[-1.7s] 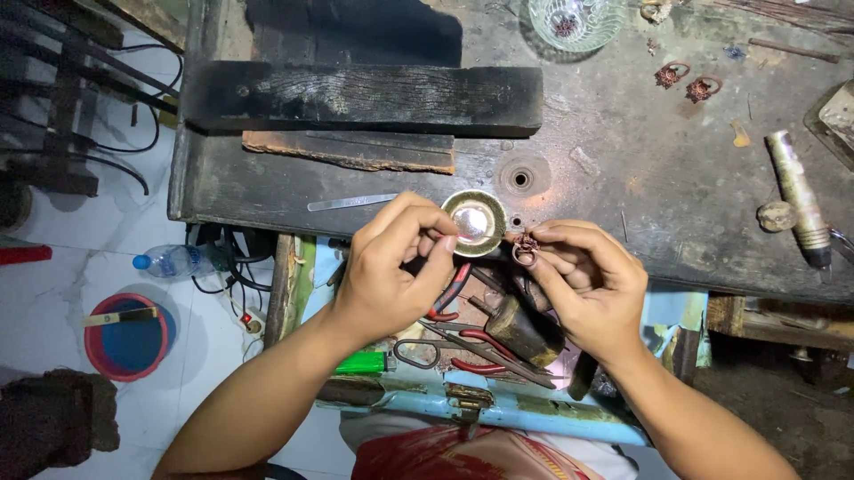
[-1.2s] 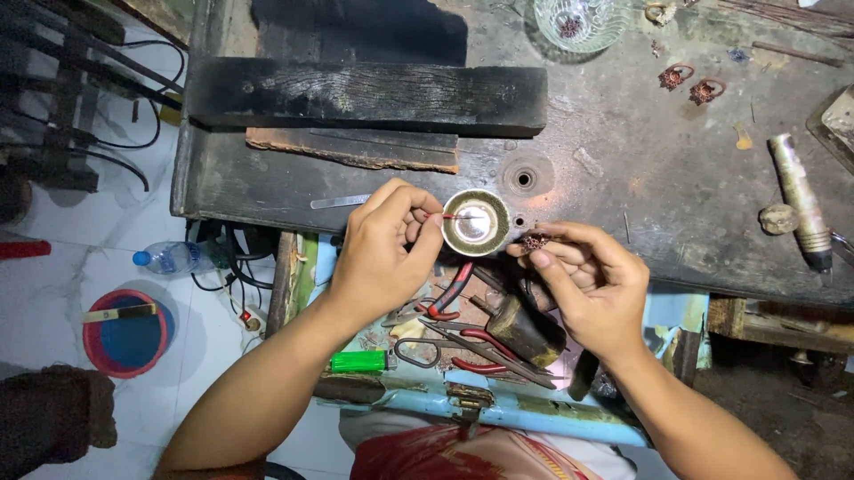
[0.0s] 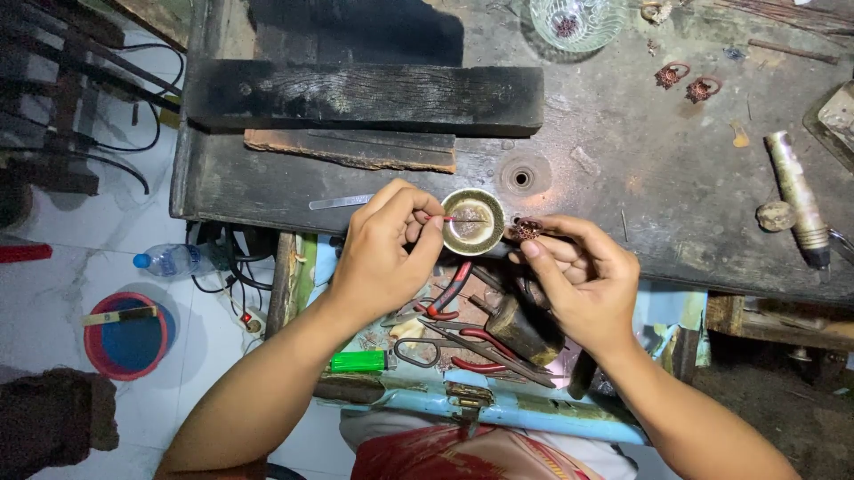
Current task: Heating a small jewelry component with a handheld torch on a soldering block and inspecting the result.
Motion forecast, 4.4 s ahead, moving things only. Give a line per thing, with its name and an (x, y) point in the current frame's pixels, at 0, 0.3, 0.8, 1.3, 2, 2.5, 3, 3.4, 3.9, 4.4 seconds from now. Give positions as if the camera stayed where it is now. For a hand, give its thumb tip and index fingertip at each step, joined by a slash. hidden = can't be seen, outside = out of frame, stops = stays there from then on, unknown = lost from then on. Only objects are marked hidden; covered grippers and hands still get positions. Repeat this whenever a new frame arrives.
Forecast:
ornate copper ring: (524, 229) (524, 228) (524, 232) (521, 235) (521, 237) (518, 237) (518, 238) (522, 239) (523, 258) (538, 238)
thin red applicator stick: (458, 219) (457, 223) (470, 233) (474, 236) (474, 236) (472, 235) (472, 235) (456, 220) (470, 229) (478, 242)
left hand: (433, 217)/(437, 215) (436, 221)/(440, 221) (447, 229)/(451, 229) (451, 230)/(456, 233) (451, 230)/(456, 232) (450, 228)/(456, 232) (448, 228)/(453, 231) (433, 217)/(436, 221) (471, 249)/(474, 226) (472, 248)/(471, 229)
right hand: (530, 246)/(541, 223) (530, 246)/(540, 223) (534, 248)/(543, 227) (532, 251)/(540, 232) (531, 253)/(537, 235) (533, 252)/(537, 236) (536, 252)/(538, 238) (529, 252)/(537, 232) (528, 271)/(538, 245) (534, 255)/(561, 236)

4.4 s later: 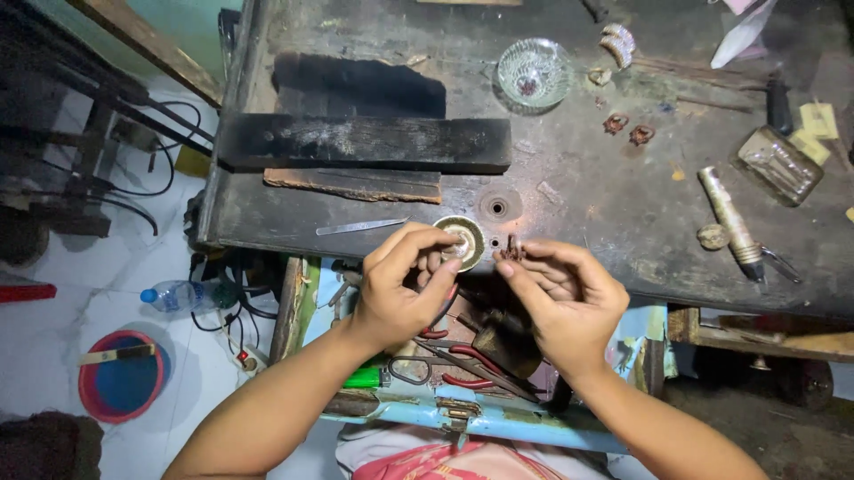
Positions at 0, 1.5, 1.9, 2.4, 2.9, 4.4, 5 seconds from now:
ornate copper ring: (512, 251) (475, 230) (467, 198) (434, 134) (373, 132) stops
thin red applicator stick: (460, 251) (443, 241) (433, 240) stops
left hand: (456, 256)/(454, 240) (415, 225)/(415, 214) (398, 208)/(397, 197) (393, 203)/(390, 191) (378, 198)/(376, 187) (378, 198)/(376, 185) (422, 428)/(415, 386)
right hand: (509, 265)/(531, 249) (469, 249)/(485, 212) (464, 214)/(471, 183) (435, 148)/(430, 120) (377, 143)/(371, 126) (416, 160)/(410, 122) (571, 391)/(583, 385)

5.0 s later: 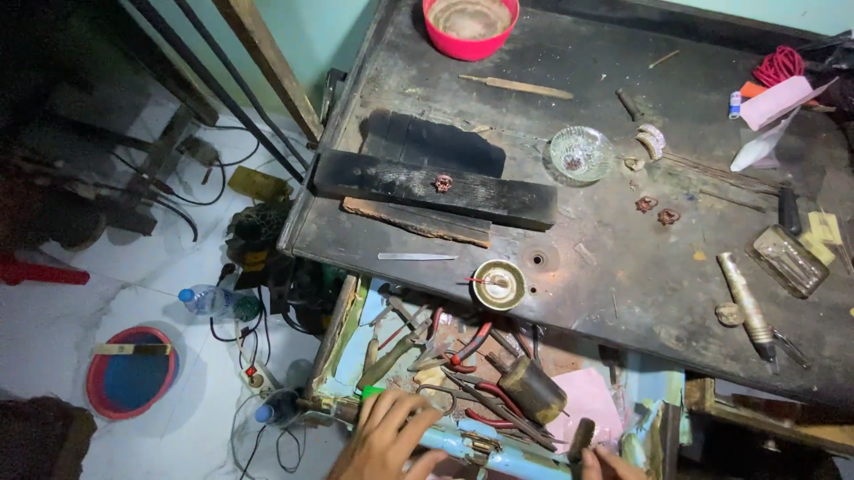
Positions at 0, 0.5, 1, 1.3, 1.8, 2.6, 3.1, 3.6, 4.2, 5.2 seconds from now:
metal gas torch: hidden hidden hidden hidden (187, 241) (420, 323) (514, 327) (507, 326) (509, 326) (471, 306)
green lighter: (374, 393) (374, 393) (374, 393) (374, 393) (374, 393) (374, 393) (414, 336) (420, 305) (463, 275) (410, 320)
light blue tool drawer: (488, 393) (493, 379) (495, 365) (496, 357) stops
left hand: (445, 451)/(444, 410) (438, 431)/(435, 419) (363, 328)/(355, 318) (262, 174)/(276, 175) (206, 243)/(221, 244) (398, 355)/(414, 355) (428, 347)/(406, 339) (419, 265)/(439, 302) (460, 224)/(478, 273) (424, 308)/(418, 318)

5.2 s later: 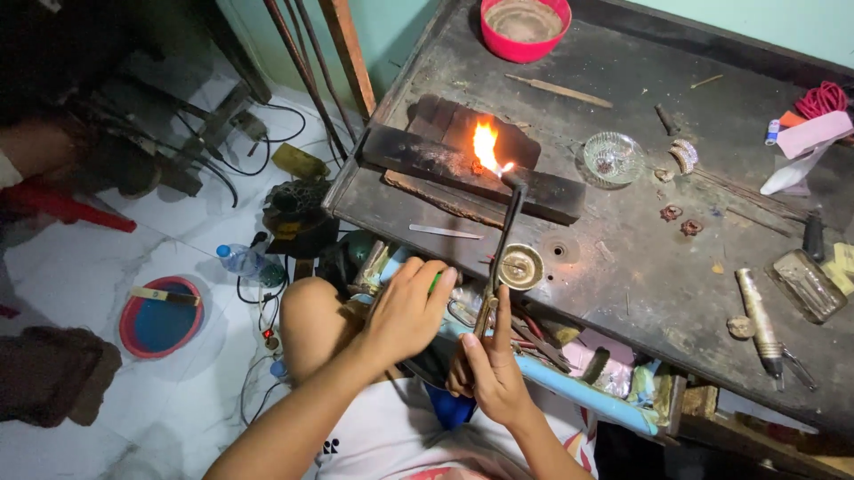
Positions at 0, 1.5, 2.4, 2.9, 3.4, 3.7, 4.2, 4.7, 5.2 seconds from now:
metal gas torch: (494, 277) (427, 237) (432, 235) (418, 226) (428, 235) (421, 231) (427, 233) (412, 229) (414, 231)
left hand: (451, 271)/(443, 283) (412, 272)/(414, 243) (418, 265)/(420, 235) (409, 260)/(411, 230) (414, 261)/(415, 234) (410, 259)/(411, 229) (414, 260)/(415, 233) (401, 257)/(397, 230) (404, 260)/(401, 230)
right hand: (468, 341)/(503, 288) (621, 309)/(631, 295) (613, 308)/(623, 296) stops

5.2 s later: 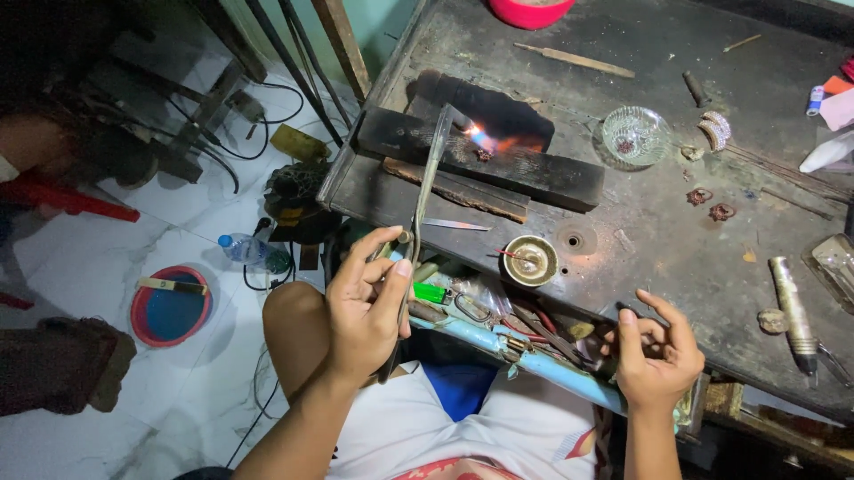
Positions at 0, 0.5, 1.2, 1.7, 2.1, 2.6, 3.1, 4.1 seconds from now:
metal gas torch: (415, 233) (410, 227) (406, 224) stops
left hand: (404, 266)/(400, 233) (399, 259)/(396, 227) (393, 258)/(390, 227) stops

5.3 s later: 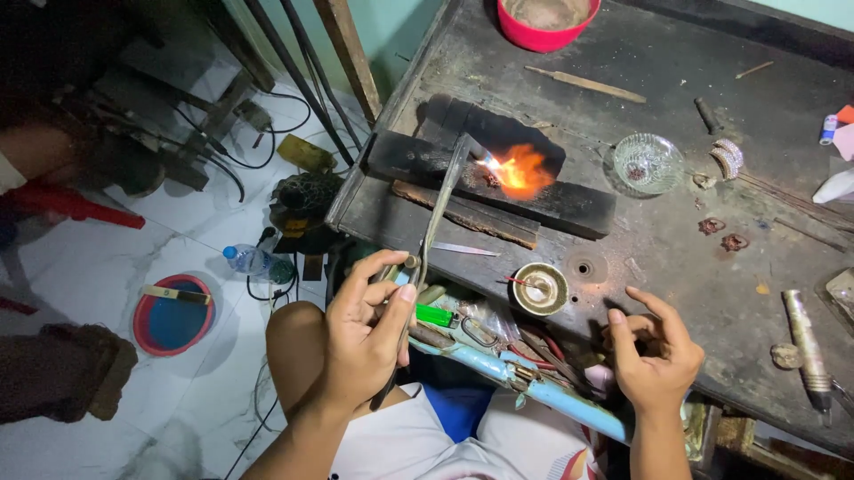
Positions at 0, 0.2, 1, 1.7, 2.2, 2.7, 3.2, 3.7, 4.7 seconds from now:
metal gas torch: (424, 253) (418, 249) (418, 252) (438, 255) (416, 253) (408, 254) (442, 267) (440, 267) (402, 253)
left hand: (408, 290)/(409, 260) (402, 288)/(403, 255) (402, 293)/(402, 259) (423, 293)/(424, 260) (402, 289)/(399, 258) (393, 295)/(391, 265) (424, 308)/(429, 275) (423, 305)/(428, 275) (390, 293)/(387, 262)

